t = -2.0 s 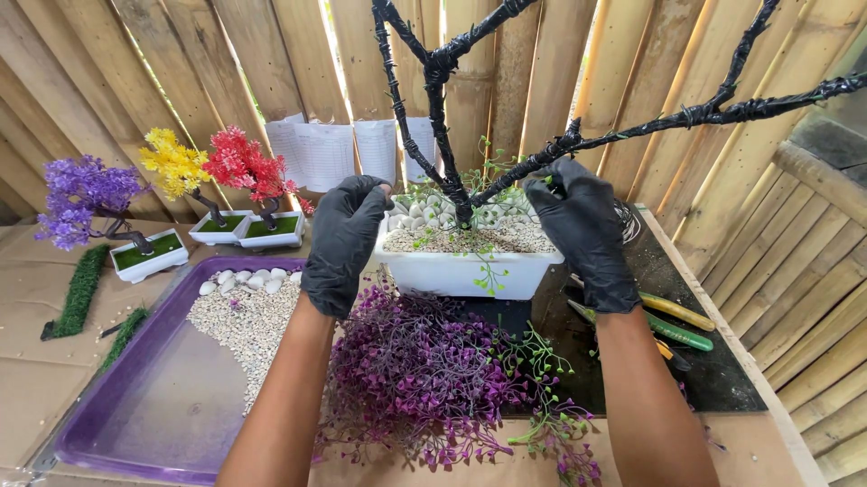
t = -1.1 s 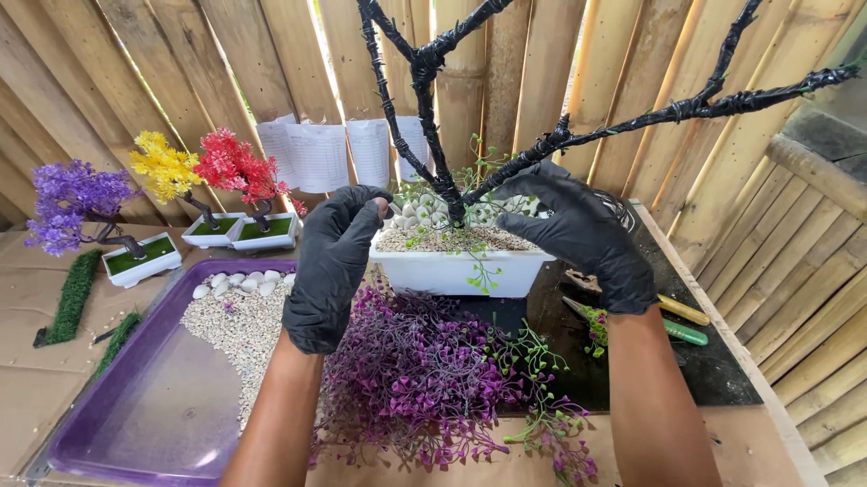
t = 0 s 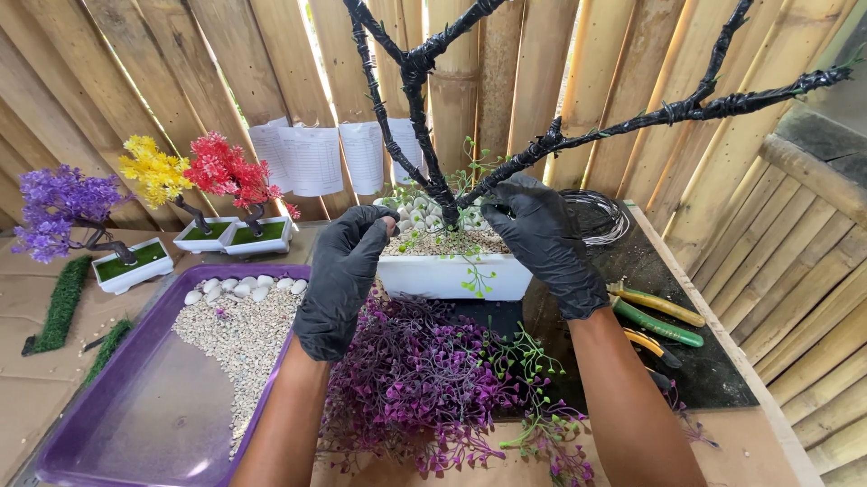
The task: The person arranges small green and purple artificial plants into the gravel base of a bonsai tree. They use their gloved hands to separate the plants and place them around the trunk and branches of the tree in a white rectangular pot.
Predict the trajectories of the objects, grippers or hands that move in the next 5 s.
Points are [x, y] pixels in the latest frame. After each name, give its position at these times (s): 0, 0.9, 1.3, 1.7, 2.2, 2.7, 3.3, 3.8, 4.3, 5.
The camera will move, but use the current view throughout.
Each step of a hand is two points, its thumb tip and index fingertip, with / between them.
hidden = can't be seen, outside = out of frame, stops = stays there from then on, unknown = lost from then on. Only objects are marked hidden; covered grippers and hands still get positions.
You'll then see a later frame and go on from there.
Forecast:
small green artificial sprig: [511, 350] [511, 350] [511, 350] [511, 350] [501, 362] [467, 398] [344, 213] [381, 184] stops
left hand: [393, 218]/[396, 214] [369, 289]/[375, 278] [440, 413]/[433, 343] [436, 411]/[428, 358] [451, 427]/[447, 359] [463, 395]/[452, 386] [378, 212]/[376, 208] [419, 187]/[414, 193] [419, 185]/[416, 188] [425, 188]/[421, 187]
right hand: [483, 206]/[483, 191] [527, 228]/[539, 179] [525, 308]/[539, 316] [541, 351]/[519, 324] [524, 363]/[519, 360] [472, 389]/[477, 396] [463, 211]/[463, 195] [462, 189]/[452, 170] [462, 178]/[453, 160] [450, 188]/[446, 167]

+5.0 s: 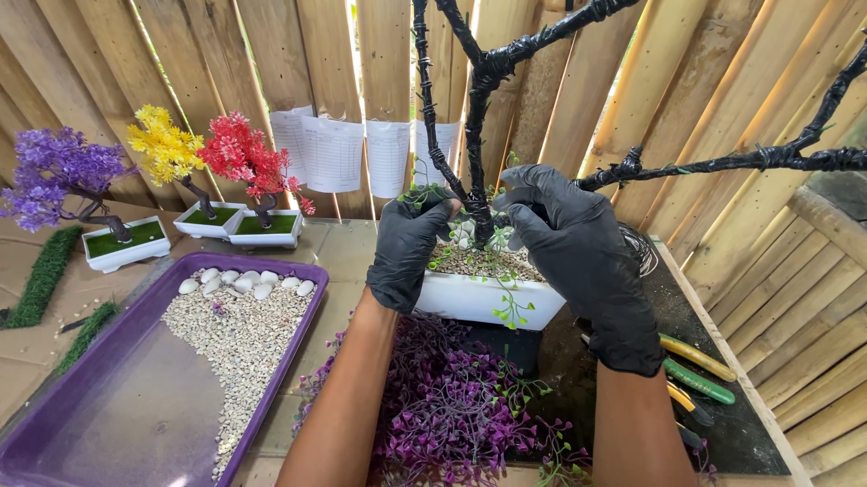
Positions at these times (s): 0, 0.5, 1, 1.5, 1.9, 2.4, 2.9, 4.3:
right hand: [502, 208]/[499, 185] [493, 210]/[500, 183] [490, 216]/[497, 179] [488, 214]/[494, 175] [485, 213]/[496, 178] [480, 213]/[496, 184] [487, 221]/[491, 182] [480, 222]/[495, 188]

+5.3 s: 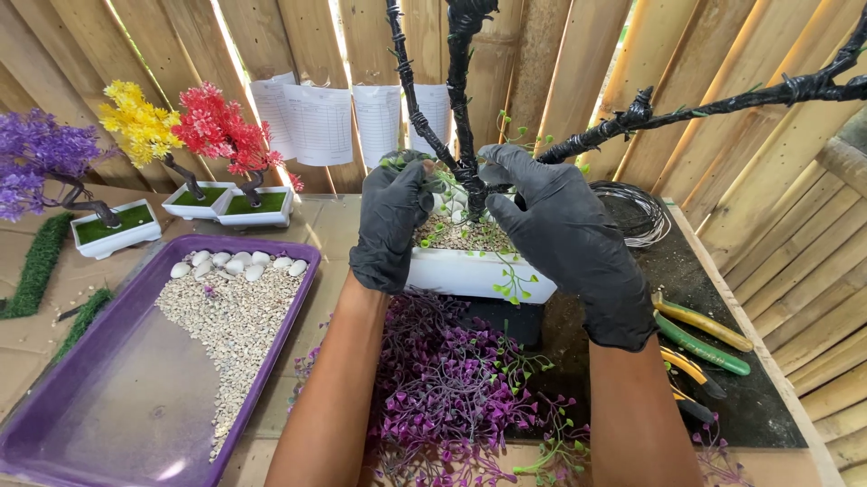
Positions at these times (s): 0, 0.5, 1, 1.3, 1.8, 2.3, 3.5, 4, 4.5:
left hand: [440, 163]/[433, 173] [374, 148]/[368, 148] [436, 187]/[440, 168] [447, 190]/[445, 176] [453, 184]/[452, 169] [462, 183]/[456, 174] [453, 188]/[450, 178] [400, 149]/[405, 142] [380, 266]/[388, 261]
right hand: [465, 193]/[483, 158] [507, 183]/[495, 151] [494, 185]/[487, 150] [486, 198]/[479, 152] [469, 197]/[471, 148] [460, 202]/[468, 149] [468, 195]/[470, 146] [504, 181]/[493, 134] [474, 274]/[471, 278]

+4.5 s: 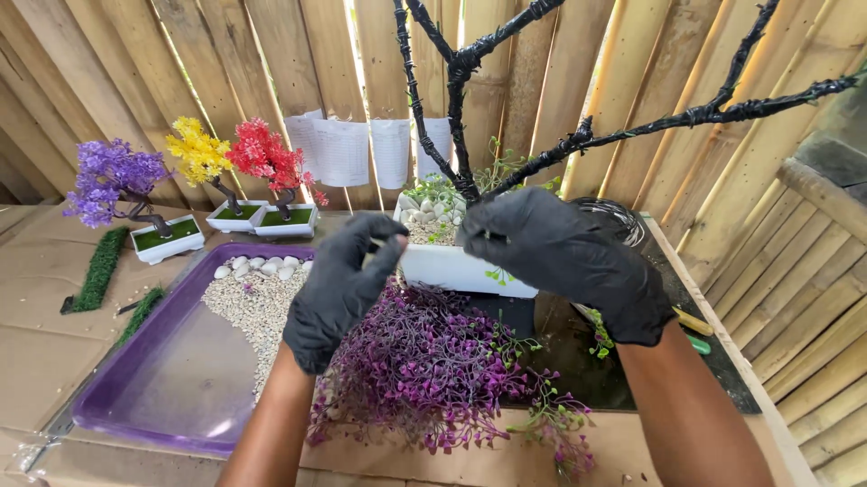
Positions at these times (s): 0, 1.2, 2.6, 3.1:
small green artificial sprig: [515, 348] [522, 371] [485, 135] [508, 141]
left hand: [404, 237]/[407, 239] [500, 366]/[504, 359] [457, 167]/[455, 167] [472, 162]/[469, 162]
right hand: [472, 247]/[470, 250] [542, 357]/[547, 354] [545, 194]/[556, 188] [540, 198]/[562, 170]

